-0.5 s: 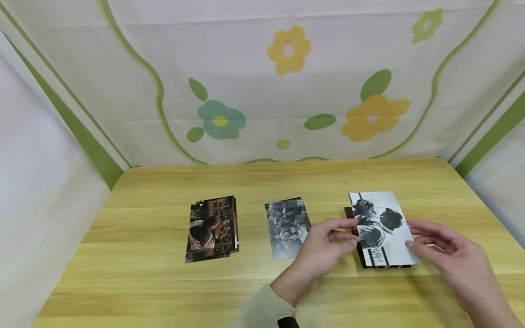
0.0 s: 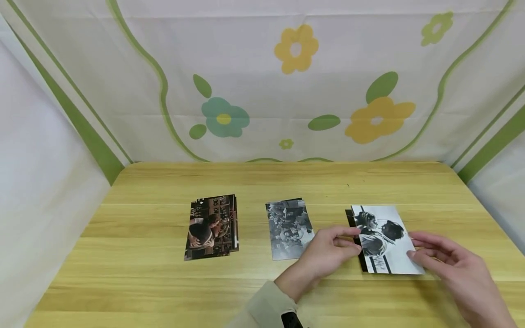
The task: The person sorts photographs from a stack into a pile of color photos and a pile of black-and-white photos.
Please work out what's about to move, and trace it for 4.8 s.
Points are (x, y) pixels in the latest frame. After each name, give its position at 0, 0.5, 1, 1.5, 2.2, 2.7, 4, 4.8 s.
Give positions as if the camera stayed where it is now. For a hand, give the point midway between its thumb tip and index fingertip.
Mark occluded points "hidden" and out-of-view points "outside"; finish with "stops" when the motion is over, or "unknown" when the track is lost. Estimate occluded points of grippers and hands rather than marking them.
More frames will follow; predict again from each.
left hand: (365, 243) (368, 248) (315, 232) (255, 226) (253, 226) (257, 229) (275, 237) (276, 237)
right hand: (412, 246) (411, 248) (386, 236) (334, 219) (335, 218) (329, 221) (311, 236) (307, 237)

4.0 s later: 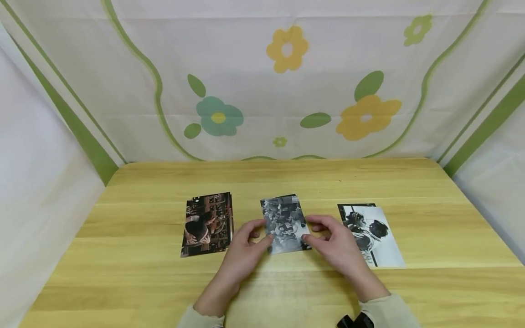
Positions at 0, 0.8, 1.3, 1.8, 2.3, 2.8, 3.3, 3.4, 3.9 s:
black-and-white photo of a crowd: (285, 224) (285, 223) (283, 224) (286, 223) (286, 223) (286, 224) (285, 219) (283, 216) (279, 208)
left hand: (270, 231) (271, 232) (271, 231) (268, 231) (270, 230) (268, 230) (264, 222) (261, 220) (254, 214)
right hand: (305, 230) (301, 231) (299, 232) (298, 233) (296, 233) (305, 227) (305, 224) (304, 222) (302, 214)

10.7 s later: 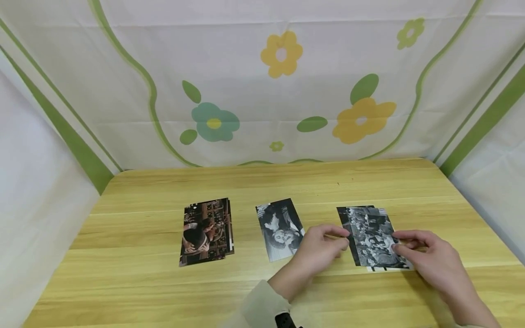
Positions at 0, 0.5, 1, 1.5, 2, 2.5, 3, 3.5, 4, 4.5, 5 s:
dark black-and-white portrait photo of a man and woman: (281, 230) (281, 230) (281, 230) (281, 230) (282, 229) (277, 231) (278, 229) (278, 230) (277, 229) (276, 221) (276, 214)
left hand: (351, 242) (275, 223) (234, 229) (250, 231) (260, 231) (254, 227) (257, 229) (256, 227) (259, 229) (256, 224) (254, 222)
right hand: (397, 240) (342, 225) (308, 222) (308, 223) (298, 231) (293, 234) (292, 234) (292, 234) (291, 234) (294, 228) (295, 222)

